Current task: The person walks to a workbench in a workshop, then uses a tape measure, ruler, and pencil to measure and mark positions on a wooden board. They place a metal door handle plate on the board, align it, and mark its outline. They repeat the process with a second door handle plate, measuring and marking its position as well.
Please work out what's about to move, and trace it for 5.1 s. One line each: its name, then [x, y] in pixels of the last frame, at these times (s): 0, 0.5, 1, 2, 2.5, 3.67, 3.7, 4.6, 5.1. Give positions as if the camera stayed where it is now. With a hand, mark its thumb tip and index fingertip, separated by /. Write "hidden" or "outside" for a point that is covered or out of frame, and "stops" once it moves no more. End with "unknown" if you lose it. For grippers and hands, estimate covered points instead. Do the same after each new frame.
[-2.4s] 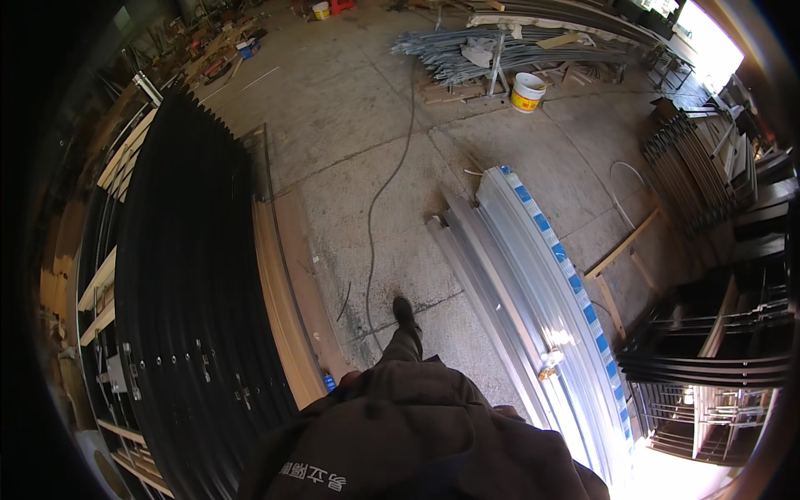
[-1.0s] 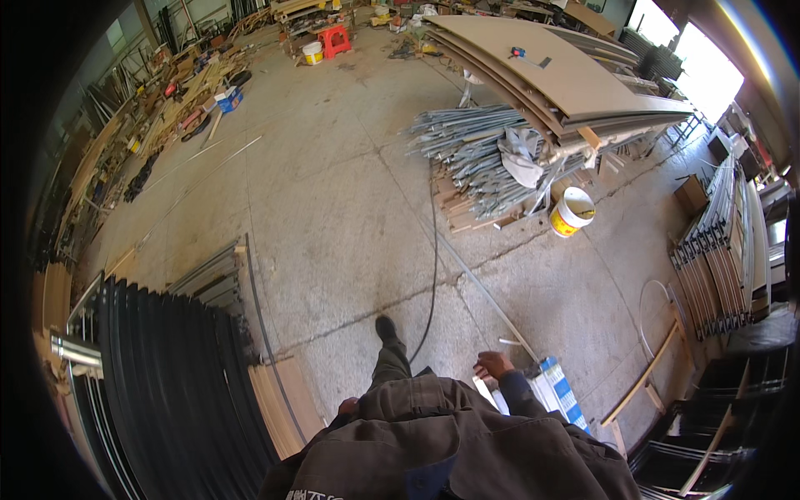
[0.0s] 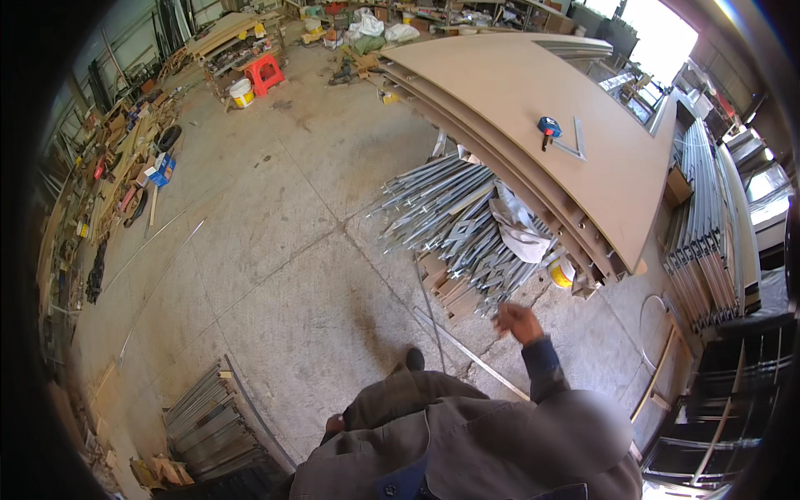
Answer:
steel try square ruler: [579, 141] [579, 141] [579, 141] [563, 112] [548, 119] [444, 67] [429, 67] [236, 112] [222, 107]
blue tape measure: [549, 127] [549, 127] [549, 127] [549, 127] [546, 128] [419, 87] [404, 89] [224, 112] [213, 107]
left hand: [347, 414]/[344, 414] [330, 332]/[326, 337] [323, 285]/[322, 288] [330, 277]/[329, 278] [331, 282]/[331, 283] [294, 255]/[293, 264] [289, 252]/[288, 262] [235, 226]/[238, 233] [203, 187]/[204, 194]
right hand: [499, 314]/[494, 312] [546, 165]/[545, 161] [599, 164]/[609, 170] [567, 126]/[577, 125] [553, 139]/[565, 138] [435, 96]/[442, 102] [418, 98]/[424, 103] [223, 115]/[228, 115] [212, 108]/[217, 110]

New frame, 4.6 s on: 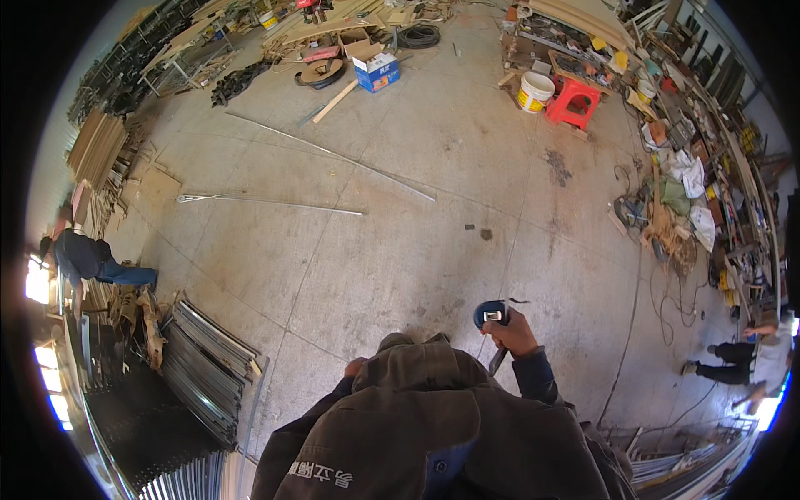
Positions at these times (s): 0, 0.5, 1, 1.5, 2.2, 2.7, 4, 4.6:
steel try square ruler: [501, 347] [503, 237] [493, 106] [479, 38] outside outside [555, 0] outside
blue tape measure: [491, 315] [495, 205] [482, 111] [473, 41] outside outside stops
red carpenter pencil: hidden hidden outside outside outside outside [554, 4] outside
left hand: [370, 364]/[367, 364] [382, 252]/[376, 255] [393, 190]/[386, 192] [394, 141]/[392, 148] [414, 56]/[413, 60] [418, 53]/[415, 57] outside outside
right hand: [484, 324]/[490, 324] [491, 212]/[495, 218] [479, 110]/[481, 120] [472, 41]/[475, 45] outside outside [549, 0]/[555, 4] outside

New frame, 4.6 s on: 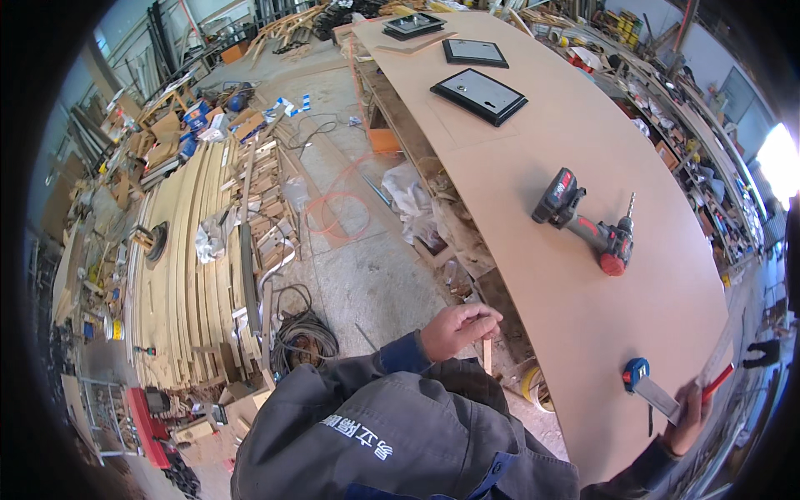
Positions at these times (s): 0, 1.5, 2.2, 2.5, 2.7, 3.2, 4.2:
steel try square ruler: [708, 367] [388, 135] [400, 121] [405, 118] stops
red carpenter pencil: [718, 380] [576, 174] [483, 92] [452, 99] [449, 103] [451, 108] [464, 102]
left hand: [490, 323]/[499, 320] [388, 132]/[386, 144] [402, 117]/[400, 126] [410, 115]/[406, 123] stops
right hand: [693, 385]/[691, 385] [559, 172]/[553, 177] [472, 96]/[469, 98] [446, 104]/[438, 102] [447, 110]/[439, 103] [452, 112]/[440, 107] [455, 106]/[448, 111]

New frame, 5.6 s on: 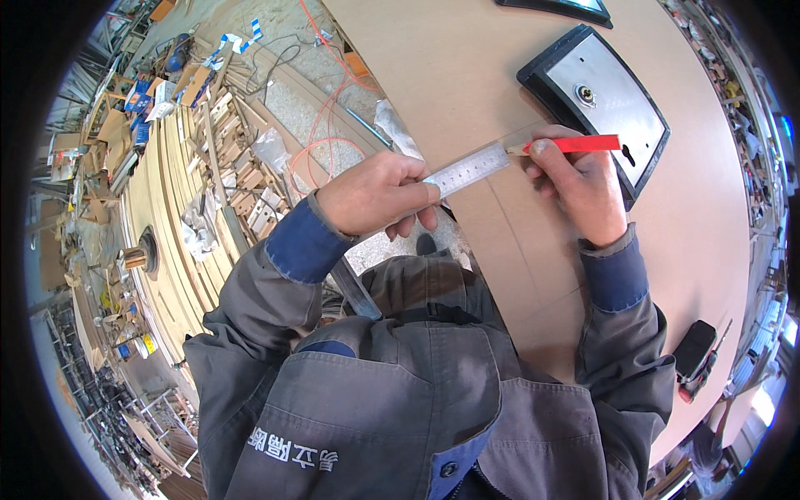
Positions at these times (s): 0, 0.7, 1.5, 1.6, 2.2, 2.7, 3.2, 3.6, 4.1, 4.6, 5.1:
steel try square ruler: [435, 187] [442, 202] [467, 257] [466, 257] [439, 249] [435, 243] [424, 197] [438, 207] [442, 207] [443, 209] [445, 214]
red carpenter pencil: [569, 145] [570, 155] [607, 211] [641, 224] [660, 243] [662, 243] [666, 245] [668, 247] [656, 237] [582, 154] [568, 154]
left hand: [438, 194]/[430, 210] [446, 211]/[437, 226] [473, 274]/[465, 284] [470, 272]/[466, 282] [444, 268]/[443, 274] [440, 258]/[440, 265] [436, 204]/[435, 213] [449, 214]/[447, 222] [455, 216]/[447, 226] [456, 219]/[446, 233] [456, 229]/[447, 240]
right hand: [535, 145]/[526, 144] [540, 164]/[536, 176] [588, 217]/[574, 229] [625, 225]/[606, 236] [652, 240]/[635, 256] [654, 240]/[634, 253] [659, 239]/[640, 245] [661, 242]/[644, 243] [648, 233]/[629, 231] [555, 153]/[550, 185] [535, 175]/[543, 185]

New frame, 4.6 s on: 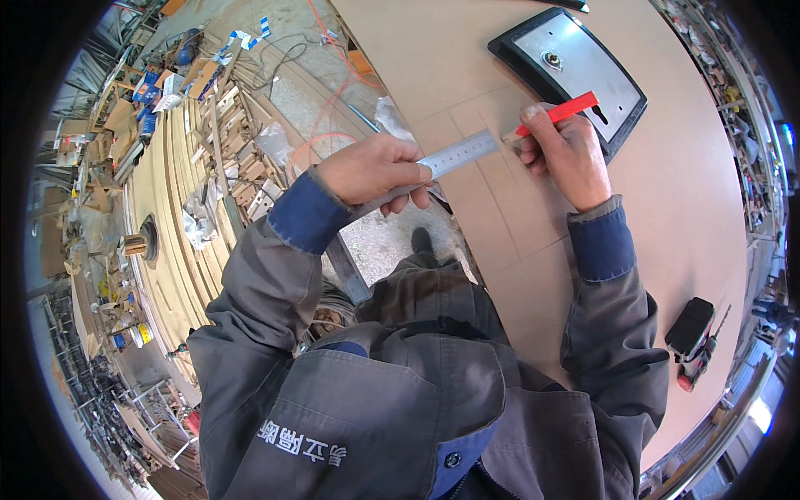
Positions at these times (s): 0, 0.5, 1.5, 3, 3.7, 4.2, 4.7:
steel try square ruler: [425, 170] [429, 176] [471, 259] outside outside outside outside
red carpenter pencil: [555, 114] [543, 116] [592, 219] [673, 257] stops
metal door handle plate: [571, 77] [571, 77] [571, 77] [571, 77] [622, 63] [570, 225] [571, 230]
left hand: [433, 172]/[425, 188] [434, 182]/[427, 196] [477, 270]/[469, 281] outside [602, 13]/[604, 9] [494, 234]/[528, 243] [545, 136]/[547, 133]
right hand: [525, 109]/[526, 142] [509, 130]/[519, 144] [556, 225]/[553, 227] [638, 272]/[633, 265] [598, 334]/[596, 321] [592, 353]/[595, 336] [593, 355]/[598, 340]

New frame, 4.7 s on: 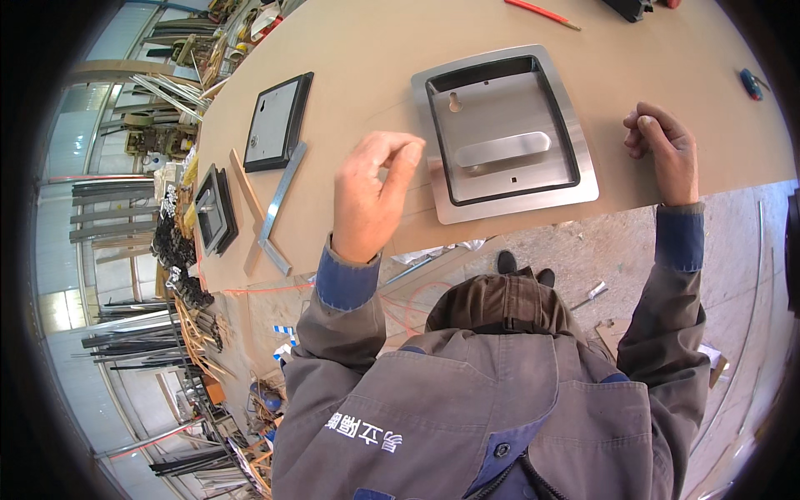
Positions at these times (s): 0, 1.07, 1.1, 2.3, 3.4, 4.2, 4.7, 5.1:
metal door handle plate: [504, 134] [427, 140] [426, 142] [447, 134] [498, 130] [498, 131] [534, 132] [485, 151]
left hand: [413, 150]/[414, 146] [417, 172]/[407, 149] [415, 176]/[404, 153] [376, 136]/[371, 120] [409, 116]/[409, 106] [404, 116]/[408, 110] [358, 136]/[359, 135] [389, 73]/[402, 67]
right hand: [643, 117]/[629, 107] [661, 118]/[650, 104] [661, 117]/[651, 105] [553, 149]/[557, 133] [584, 149]/[604, 144] [594, 152]/[604, 148] [633, 181]/[637, 171] [509, 225]/[531, 218]

